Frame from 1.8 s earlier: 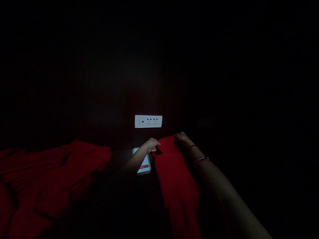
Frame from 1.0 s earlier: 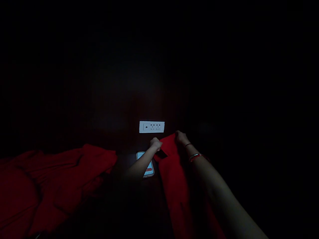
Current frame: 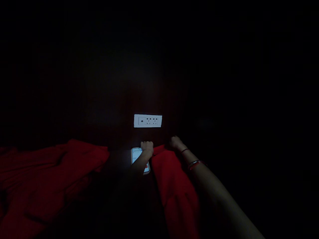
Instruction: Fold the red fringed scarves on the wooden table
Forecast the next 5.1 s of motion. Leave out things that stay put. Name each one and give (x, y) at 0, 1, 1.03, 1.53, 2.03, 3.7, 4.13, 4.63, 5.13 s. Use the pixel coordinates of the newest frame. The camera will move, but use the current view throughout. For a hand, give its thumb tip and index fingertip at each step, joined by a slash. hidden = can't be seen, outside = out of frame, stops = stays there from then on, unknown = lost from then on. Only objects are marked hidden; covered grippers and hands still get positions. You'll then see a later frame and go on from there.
red fringed scarf: (174, 186) (192, 227) (192, 227) (196, 224) (189, 224) outside (189, 221) (185, 203) (173, 178)
right hand: (168, 144)/(170, 143) (189, 170)/(189, 158) (190, 169)/(188, 158) (190, 154)/(183, 150) (172, 168)/(175, 156) (208, 193)/(203, 179) (177, 177)/(178, 164) (178, 144)/(177, 145) (173, 140)/(174, 136)

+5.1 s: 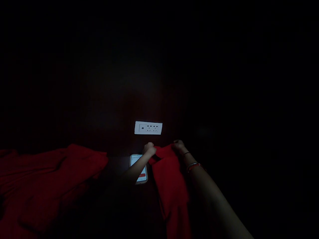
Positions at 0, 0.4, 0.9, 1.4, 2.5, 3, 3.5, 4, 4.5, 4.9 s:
red fringed scarf: (171, 187) (171, 189) (171, 192) (183, 222) outside outside outside outside outside outside
left hand: (153, 151)/(154, 148) (150, 157)/(151, 158) (158, 161)/(157, 159) (166, 174)/(167, 162) (163, 199)/(160, 182) (172, 207)/(167, 189) outside/(131, 230) outside outside/(154, 235) outside/(180, 234)
right hand: (173, 147)/(173, 143) (170, 152)/(170, 150) (161, 156)/(161, 153) (166, 168)/(170, 159) (175, 207)/(183, 187) (185, 229)/(191, 205) (165, 223)/(176, 201) (75, 209)/(92, 186) (193, 219)/(188, 216) (203, 226)/(202, 225)

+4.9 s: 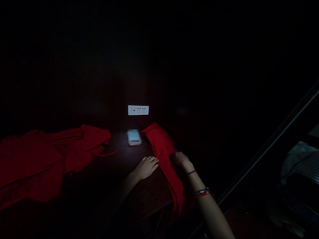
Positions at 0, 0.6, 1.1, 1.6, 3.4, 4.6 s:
red fringed scarf: (172, 166) (168, 163) stops
red fringed scarf: (82, 146) (82, 146) (82, 146) (82, 146) (115, 163) (118, 153)
left hand: (158, 164)/(160, 160) (159, 164)/(162, 157) (161, 165)/(160, 156) (163, 178)/(166, 169) (79, 161)/(77, 151) (80, 168)/(94, 157)
right hand: (172, 157)/(173, 158) (176, 145)/(174, 144) (170, 157)/(173, 151) (172, 169)/(175, 161) (111, 164)/(109, 155) (123, 150)/(123, 151)

